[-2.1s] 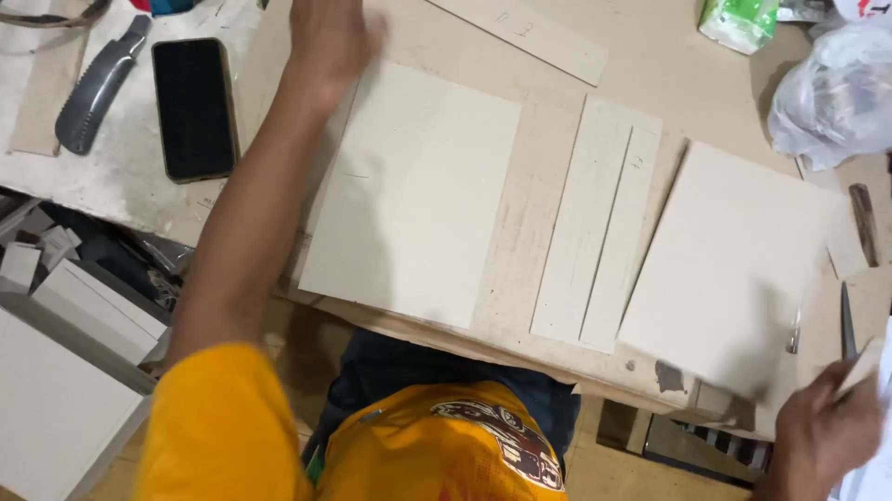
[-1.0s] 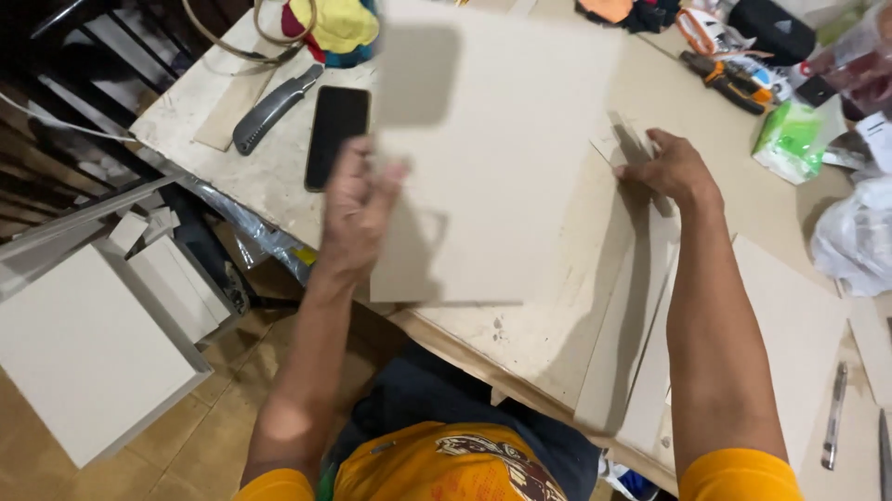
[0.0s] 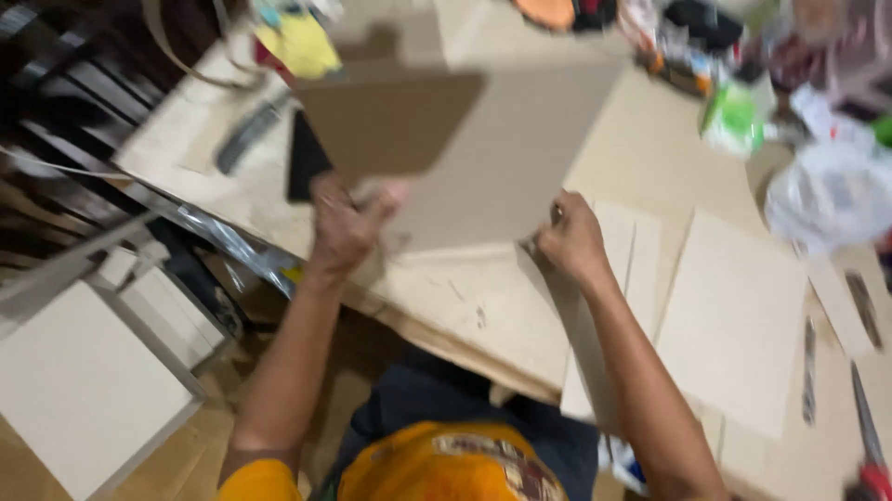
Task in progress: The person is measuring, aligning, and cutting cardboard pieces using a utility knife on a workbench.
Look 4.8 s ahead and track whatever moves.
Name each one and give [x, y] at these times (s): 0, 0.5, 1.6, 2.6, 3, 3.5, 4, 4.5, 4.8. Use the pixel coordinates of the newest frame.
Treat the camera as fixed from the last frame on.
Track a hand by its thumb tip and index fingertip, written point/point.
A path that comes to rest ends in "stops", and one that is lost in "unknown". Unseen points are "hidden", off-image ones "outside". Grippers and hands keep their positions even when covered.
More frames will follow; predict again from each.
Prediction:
large cardboard sheet with pen mark: [460, 160] [488, 194] [463, 207] [584, 254] [590, 270] [577, 268] [455, 362] [498, 312] [495, 316]
short cardboard strip with line at one end: [588, 192] [563, 237] stops
left hand: [410, 200]/[397, 190] [435, 230]/[418, 236] [427, 263]/[425, 242] [443, 255]/[467, 222] [477, 282]/[492, 235] [460, 274]/[483, 238] [367, 328]/[356, 327] [435, 264]/[422, 260] [449, 271]/[433, 266]
right hand: [540, 228]/[545, 211] [578, 223]/[607, 152] [501, 178]/[499, 156] [692, 229]/[694, 229] [683, 246]/[687, 242] [681, 264]/[693, 252] [574, 371]/[575, 379] [594, 330]/[607, 327] [542, 275]/[554, 258]

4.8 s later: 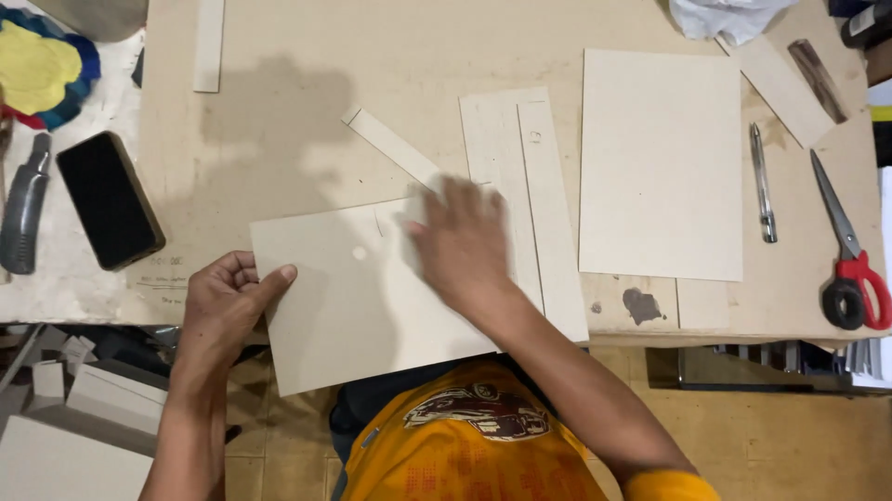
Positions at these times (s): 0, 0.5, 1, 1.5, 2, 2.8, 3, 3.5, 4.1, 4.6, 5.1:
large cardboard sheet with pen mark: [383, 289] [381, 283] [385, 256] stops
short cardboard strip with line at one end: [400, 152] [365, 121] stops
left hand: [300, 270]/[285, 270] [290, 266]/[271, 269] [291, 241]/[276, 241] [301, 202]/[262, 170] [489, 217]/[494, 190] [493, 238]/[491, 190] [487, 239]/[484, 193] [485, 241]/[482, 192] [500, 242]/[496, 197] [486, 260]/[485, 203] [484, 262]/[485, 200]
right hand: [410, 224]/[423, 194] [336, 101]/[341, 124] [433, 274]/[440, 241] [423, 271]/[442, 233] [510, 287]/[508, 254] [641, 252]/[670, 225] [646, 236]/[667, 210] [659, 231]/[672, 212] [702, 245]/[720, 223] outside outside

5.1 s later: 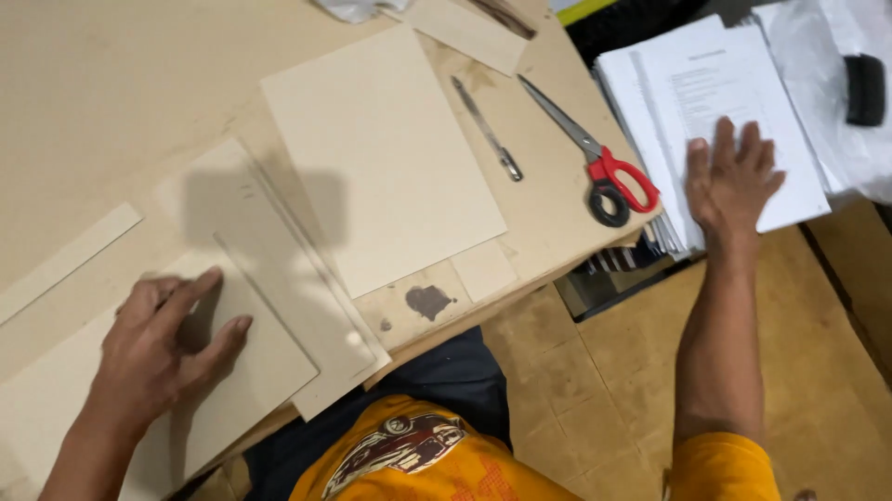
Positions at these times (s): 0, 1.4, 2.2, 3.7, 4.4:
gray utility knife: hidden outside outside [235, 300] [220, 298]
left hand: [238, 338]/[215, 275] [203, 348]/[196, 341] [218, 327]/[202, 289] [243, 325]/[225, 280] [233, 321]/[206, 279]
right hand: [701, 139]/[730, 114] [127, 302]/[79, 265] outside [266, 330]/[263, 287] [256, 329]/[247, 283]

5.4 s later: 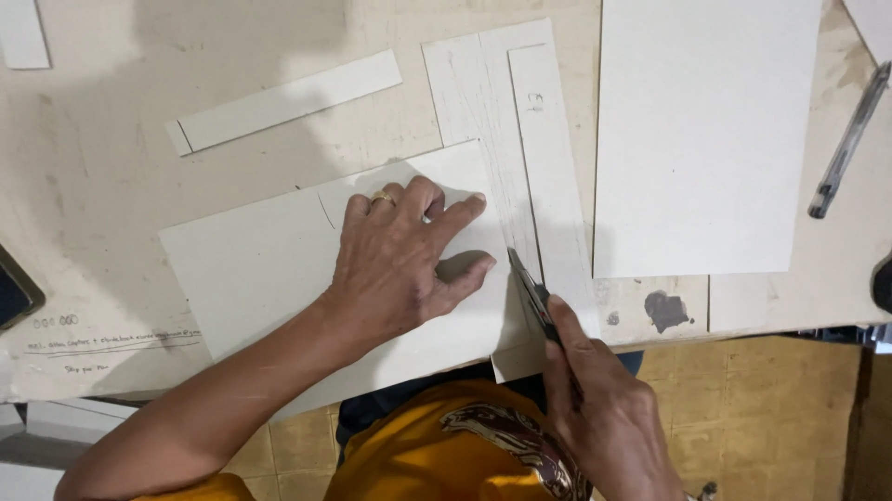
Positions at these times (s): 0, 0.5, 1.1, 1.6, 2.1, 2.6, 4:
gray utility knife: [538, 309] [525, 248] [518, 243] [534, 300] [541, 266] [519, 246] [521, 247]
right hand: [545, 361]/[552, 304] [532, 294]/[542, 238] [526, 291]/[535, 230] [539, 359]/[551, 289] [548, 311]/[558, 254] [526, 292]/[538, 231] [529, 290]/[538, 223]

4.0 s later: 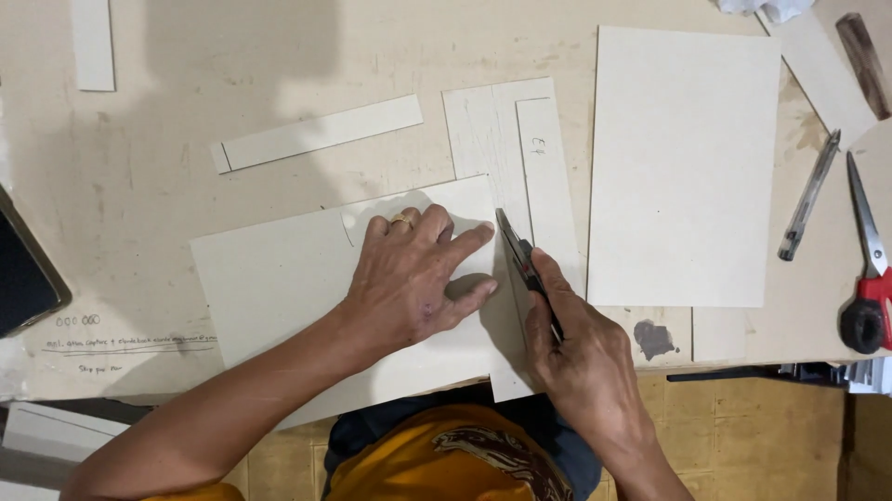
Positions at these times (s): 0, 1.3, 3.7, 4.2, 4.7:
large cardboard sheet with pen mark: [354, 298] [354, 298] hidden hidden [519, 40]
wide cardboard strip: hidden hidden [153, 144] [122, 20] [95, 66]
gray utility knife: [527, 269] [548, 304] hidden hidden [719, 164]
left hand: [491, 285]/[486, 235] [490, 290]/[483, 239] [151, 200]/[116, 140] [178, 22]/outside [118, 27]/[84, 7]
right hand: [532, 309]/[541, 249] [555, 344]/[561, 285] unknown

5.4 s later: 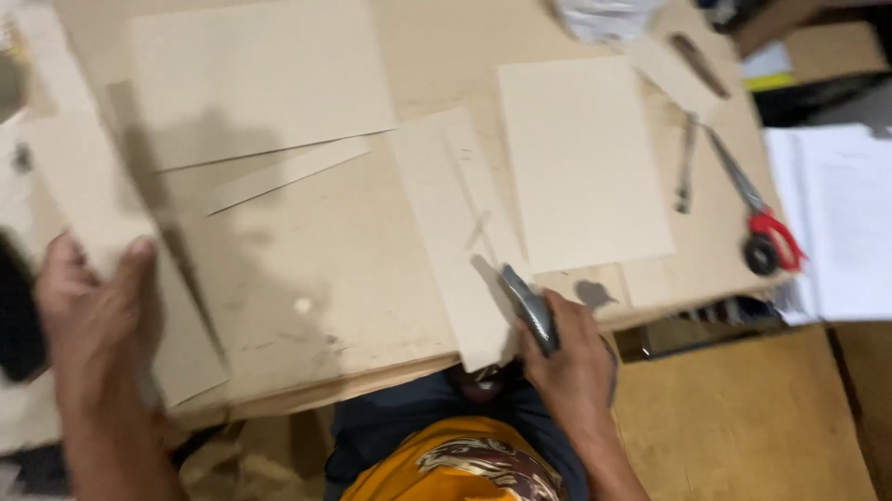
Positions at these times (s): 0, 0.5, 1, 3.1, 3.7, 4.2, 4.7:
wide cardboard strip: [125, 257] [164, 270] [165, 314] [180, 332] [169, 170] [172, 7] [172, 7]
gray utility knife: [528, 306] [579, 310] [585, 316] [599, 304] [620, 332] [637, 323] [626, 310]
narrow cardboard strip with handwritten label: [491, 223] [509, 226] [516, 224] [528, 242] [555, 253] [566, 244] [550, 231]
long narrow cardboard strip: [59, 58] [59, 58] hidden [153, 267] [159, 140] [132, 71] [102, 258]
left hand: [140, 240]/[113, 225] [159, 253]/[135, 247] [161, 271]/[168, 263] [233, 321]/[172, 314] [160, 208]/[136, 218] [161, 81]/[111, 81] [219, 233]/[181, 195]
right hand: [520, 328]/[544, 292] [554, 312]/[547, 317] [552, 330]/[555, 320] [570, 329]/[578, 291] [585, 339]/[588, 332] [596, 340]/[601, 328] [587, 326]/[589, 319]

